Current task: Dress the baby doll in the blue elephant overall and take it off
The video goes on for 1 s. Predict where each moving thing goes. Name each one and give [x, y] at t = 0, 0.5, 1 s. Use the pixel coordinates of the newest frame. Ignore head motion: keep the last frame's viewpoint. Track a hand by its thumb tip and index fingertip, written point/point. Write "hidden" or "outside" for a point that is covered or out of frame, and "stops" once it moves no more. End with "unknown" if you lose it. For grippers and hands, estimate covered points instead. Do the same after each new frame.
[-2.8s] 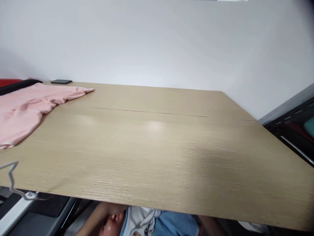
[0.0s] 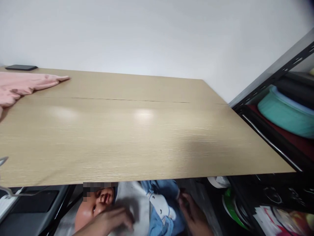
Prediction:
baby doll in white top with blue cuffs: [138, 208] [142, 215] [142, 217]
left hand: [124, 219]/[127, 222] [139, 196]/[142, 194] [136, 197]/[140, 193]
right hand: [181, 202]/[179, 197] [172, 193]/[172, 198] [179, 188]/[179, 189]

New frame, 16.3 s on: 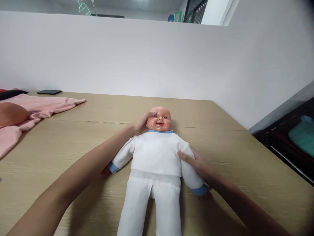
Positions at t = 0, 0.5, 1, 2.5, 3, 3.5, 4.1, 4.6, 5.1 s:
baby doll in white top with blue cuffs: [156, 164] [158, 143] [156, 142] stops
left hand: [157, 112]/[164, 118] [160, 106]/[164, 113] [159, 106]/[165, 115] outside outside/[131, 230] outside/[137, 233] outside outside unknown
right hand: [176, 150]/[173, 146] [180, 146]/[183, 140] [180, 146]/[182, 141] outside/[152, 228] unknown

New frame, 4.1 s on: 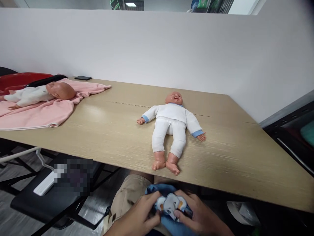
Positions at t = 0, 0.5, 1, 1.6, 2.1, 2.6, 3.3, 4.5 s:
blue elephant overall: [169, 211] [172, 212] [169, 203] [183, 207] [182, 190] [185, 182] [167, 173] [165, 152]
left hand: [160, 216]/[165, 209] outside/[168, 210] [166, 228]/[158, 202] [170, 230]/[171, 217] [171, 215]/[182, 201] [184, 202]/[182, 177] [156, 167]/[157, 160] [152, 141]/[154, 138]
right hand: [176, 212]/[173, 200] [185, 215]/[178, 198] [177, 199]/[166, 184] [191, 208]/[172, 190] [189, 188]/[171, 170] [182, 178]/[173, 161] [162, 182]/[155, 161] [163, 155]/[167, 149]

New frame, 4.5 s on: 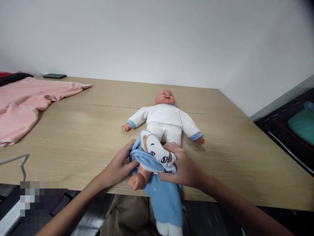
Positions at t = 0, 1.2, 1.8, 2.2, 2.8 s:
blue elephant overall: [158, 167] [175, 171] [179, 173] [182, 167] [182, 163]
left hand: [142, 155]/[144, 149] [175, 168]/[168, 157] [180, 150]/[181, 151] [178, 163]/[180, 165] [185, 155]/[186, 154]
right hand: [157, 172]/[160, 164] [176, 158]/[180, 158] [205, 207]/[182, 178] [197, 175]/[179, 163] [201, 182]/[177, 164]

